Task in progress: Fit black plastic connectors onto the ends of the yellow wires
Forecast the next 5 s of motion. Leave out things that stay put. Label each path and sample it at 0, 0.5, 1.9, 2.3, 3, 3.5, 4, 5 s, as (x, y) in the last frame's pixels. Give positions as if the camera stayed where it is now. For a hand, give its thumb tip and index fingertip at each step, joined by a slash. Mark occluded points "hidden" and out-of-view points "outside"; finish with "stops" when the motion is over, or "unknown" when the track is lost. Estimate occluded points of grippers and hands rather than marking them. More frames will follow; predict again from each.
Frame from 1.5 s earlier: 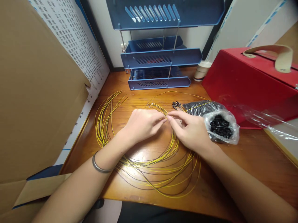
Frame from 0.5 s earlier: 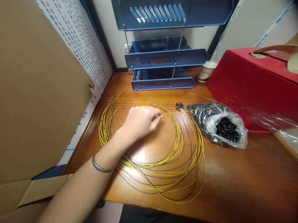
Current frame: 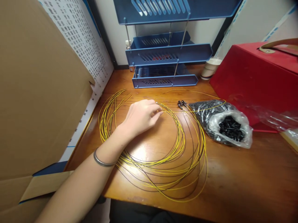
single yellow wire: (218, 98) (219, 99) (222, 99) (224, 98) (224, 99) (219, 95) (223, 98) (221, 97)
left hand: (160, 112)/(159, 114) (170, 117)/(162, 120) (172, 118)/(172, 116) (173, 118)/(174, 119) (171, 115)/(171, 118) (190, 126)/(185, 126) (231, 129)/(230, 132) (183, 111)/(186, 110)

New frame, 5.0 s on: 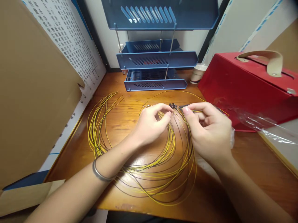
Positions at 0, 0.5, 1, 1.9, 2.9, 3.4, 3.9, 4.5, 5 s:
single yellow wire: (204, 100) (207, 101) (207, 102) (210, 103) stops
small black plastic connector: (172, 111) (163, 115) (164, 114) (166, 117) (168, 120) (167, 119) (167, 121) (167, 119) (167, 118)
left hand: (172, 114)/(175, 113) (164, 114)/(165, 118) (165, 116)/(166, 113) (168, 120)/(167, 115) (171, 123)/(170, 120) (171, 122)/(169, 119) (170, 124)/(170, 122) (168, 122)/(168, 119) (167, 122)/(167, 118)
right hand: (183, 110)/(184, 114) (173, 118)/(172, 122) (174, 117)/(174, 121) (175, 119)/(174, 123) (173, 122)/(172, 126) (172, 120)/(174, 125) (172, 122)/(172, 124) (172, 119)/(173, 123) (172, 119)/(173, 121)

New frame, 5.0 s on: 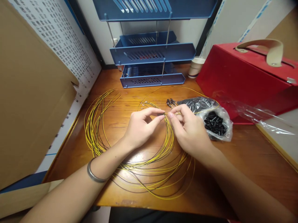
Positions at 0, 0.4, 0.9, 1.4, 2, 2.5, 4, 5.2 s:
single yellow wire: (208, 97) (206, 97) (205, 97) (206, 97) (204, 96) (201, 97) (205, 97) (202, 105)
small black plastic connector: (164, 114) (160, 110) (163, 112) (164, 113) (165, 114) (164, 114) (172, 109) (169, 112)
left hand: (164, 117)/(165, 114) (162, 113)/(161, 110) (165, 116)/(165, 113) (165, 117)/(166, 113) (166, 118)/(166, 114) (167, 117)/(164, 116) (156, 106)/(162, 115) (153, 103)/(157, 111)
right hand: (170, 115)/(171, 116) (163, 117)/(166, 124) (167, 111)/(171, 114) (166, 111)/(170, 115) (166, 113)/(170, 116) (166, 112)/(170, 113) (173, 108)/(176, 107) (170, 109)/(174, 113)

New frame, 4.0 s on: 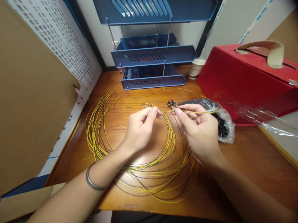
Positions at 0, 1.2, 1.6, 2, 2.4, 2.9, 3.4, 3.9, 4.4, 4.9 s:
single yellow wire: (207, 99) (205, 107) (202, 105) (198, 106) (196, 106) (192, 108) (187, 109) (187, 109) (185, 110) (181, 114)
small black plastic connector: (174, 111) (171, 114) (172, 113) (175, 113) (176, 114) (175, 115) (170, 116) (172, 114) (172, 113) (165, 119)
left hand: (158, 108)/(164, 117) (155, 105)/(159, 113) (139, 97)/(141, 103) (117, 93)/(118, 98) (116, 89)/(119, 95) (122, 85)/(126, 94) (143, 94)/(145, 101) (137, 94)/(146, 104) (154, 100)/(161, 111) (161, 106)/(161, 114)
right hand: (175, 110)/(178, 109) (172, 112)/(176, 116) (173, 111)/(177, 116) (176, 110)/(179, 117) (176, 109)/(181, 120) (175, 110)/(179, 121) (170, 114)/(175, 122) (172, 110)/(177, 119) (171, 110)/(177, 119) (164, 118)/(169, 125)

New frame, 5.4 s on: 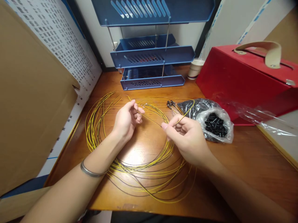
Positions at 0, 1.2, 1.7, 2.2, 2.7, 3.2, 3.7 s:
single yellow wire: (161, 126) (157, 122) (156, 114) (156, 113) (150, 112) (142, 110) (140, 109)
small black plastic connector: (162, 126) (162, 124) (164, 118) (163, 119) (164, 120) stops
left hand: (136, 101)/(135, 108) (130, 100)/(136, 102) (151, 107)/(158, 116) (157, 110)/(158, 118) (133, 102)/(135, 106) (115, 100)/(119, 104) (113, 97)/(118, 102)
right hand: (160, 125)/(170, 134) (161, 121)/(168, 131) (162, 117)/(168, 125) (161, 118)/(166, 125) (163, 118)/(169, 127) (164, 118)/(172, 129) (164, 117)/(172, 128)

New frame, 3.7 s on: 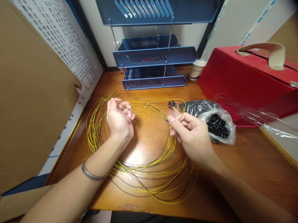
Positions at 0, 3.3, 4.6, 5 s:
single yellow wire: (142, 108) (132, 107) stops
left hand: (116, 96)/(120, 102) (162, 113)/(161, 128) stops

